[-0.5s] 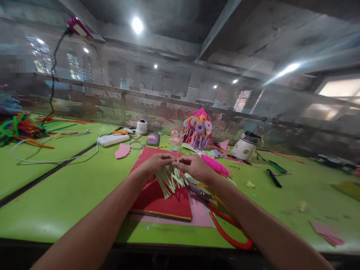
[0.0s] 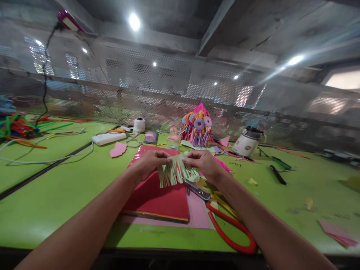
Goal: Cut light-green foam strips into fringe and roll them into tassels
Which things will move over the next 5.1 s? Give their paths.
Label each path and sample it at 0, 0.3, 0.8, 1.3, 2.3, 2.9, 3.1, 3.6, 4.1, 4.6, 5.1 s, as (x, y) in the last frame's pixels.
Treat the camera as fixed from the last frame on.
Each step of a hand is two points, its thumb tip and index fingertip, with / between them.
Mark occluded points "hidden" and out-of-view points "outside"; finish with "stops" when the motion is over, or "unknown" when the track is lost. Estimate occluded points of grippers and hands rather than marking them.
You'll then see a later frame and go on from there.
left hand: (175, 160)/(172, 162) (177, 161)/(175, 161) (174, 157)/(172, 158) (174, 157)/(171, 157) (178, 164)/(173, 165) (174, 156)/(172, 161) (175, 159)/(172, 161) (176, 159)/(174, 161) (178, 165)/(175, 163) (175, 163)/(177, 163) (179, 167)/(177, 166)
right hand: (182, 160)/(185, 164) (180, 160)/(182, 165) (181, 158)/(182, 162) (181, 168)/(178, 166) (181, 161)/(182, 166) (181, 161)/(181, 164) (180, 162)/(182, 166) (181, 158)/(181, 164) (180, 162)/(183, 165) stops

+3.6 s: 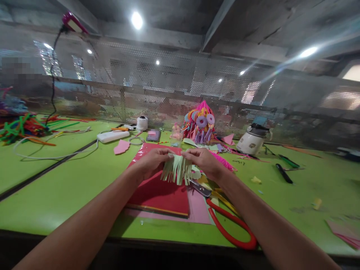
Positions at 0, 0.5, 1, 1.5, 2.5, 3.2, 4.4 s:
left hand: (177, 156)/(175, 158) (179, 162)/(176, 159) (176, 160)/(178, 160) (180, 164)/(178, 162) (180, 172)/(179, 169) (183, 170)/(181, 171) (181, 160)/(177, 164)
right hand: (182, 155)/(182, 161) (181, 159)/(184, 162) (181, 160)/(184, 164) (181, 161)/(181, 162) (182, 167)/(180, 160) (181, 162)/(182, 164) (181, 157)/(179, 154)

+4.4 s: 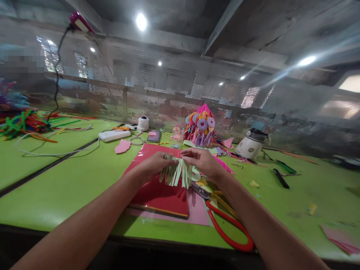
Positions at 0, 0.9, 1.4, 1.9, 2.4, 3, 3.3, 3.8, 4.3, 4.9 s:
light-green fringed foam strip: (177, 171) (175, 161) (173, 157) (168, 151) (173, 155) (178, 167) (181, 171) (180, 172) (180, 173) (176, 169)
large scissors with red and yellow handles: (214, 204) (224, 205) (230, 206) (222, 200) (217, 205) stops
left hand: (182, 162)/(178, 166) (173, 154)/(170, 156) (169, 150)/(169, 152) (164, 144)/(166, 145) (170, 148)/(171, 151) (179, 154)/(181, 162) (181, 158)/(181, 163) (182, 161)/(181, 166) (184, 161)/(178, 168) (180, 158)/(175, 163)

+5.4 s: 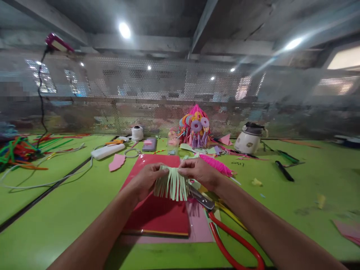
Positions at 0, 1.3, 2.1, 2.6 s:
left hand: (173, 170)/(170, 173) (175, 174)/(168, 177) (168, 165)/(165, 167) (164, 163)/(163, 166)
right hand: (178, 171)/(180, 173) (173, 175)/(173, 178) (177, 173)/(179, 175) unknown

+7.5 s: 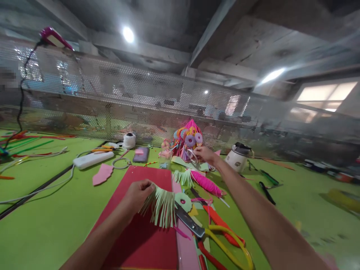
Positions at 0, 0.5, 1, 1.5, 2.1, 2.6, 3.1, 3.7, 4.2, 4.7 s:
light-green fringed foam strip: (161, 205) (160, 205) (168, 211) (167, 210) (157, 202) (155, 208) (157, 197) (160, 199) (157, 195) (155, 192)
thin roll of white tape: (192, 156) (183, 164) (181, 177) (178, 182) (166, 200) (167, 196) (174, 194) (169, 198) (170, 195) (178, 182)
left hand: (158, 185)/(154, 192) (155, 190)/(160, 190) (168, 196)/(172, 198) (169, 195)/(174, 196) (158, 185)/(161, 189) (155, 178)/(153, 192) (152, 187)/(158, 175) (159, 183)/(159, 187) unknown
right hand: (191, 151)/(190, 153) (195, 157)/(195, 162) (193, 161)/(192, 172) (189, 167)/(188, 175) (166, 204)/(166, 206) (167, 203)/(170, 205) (173, 193)/(173, 190) (169, 198)/(164, 194) (170, 195)/(164, 185) (178, 186)/(174, 172)

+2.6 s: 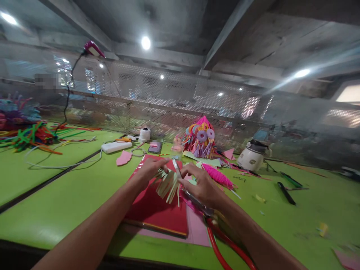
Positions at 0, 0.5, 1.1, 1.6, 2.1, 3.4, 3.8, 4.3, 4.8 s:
light-green fringed foam strip: (169, 184) (171, 178) (173, 178) (171, 175) (169, 172) (177, 177) (179, 178) (177, 177) (174, 174)
thin roll of white tape: (180, 174) (186, 173) (182, 174) (184, 172) (190, 163) (186, 176) (188, 178) (190, 182) (195, 183)
left hand: (170, 160)/(168, 172) (167, 169)/(172, 160) (173, 164)/(173, 169) unknown
right hand: (180, 179)/(182, 181) (186, 172)/(186, 170) (182, 174)/(178, 170) (184, 172)/(178, 163) (190, 165)/(187, 155) (185, 172)/(177, 162) (187, 173)/(178, 169) (184, 171)/(182, 174) (190, 170)/(188, 176)

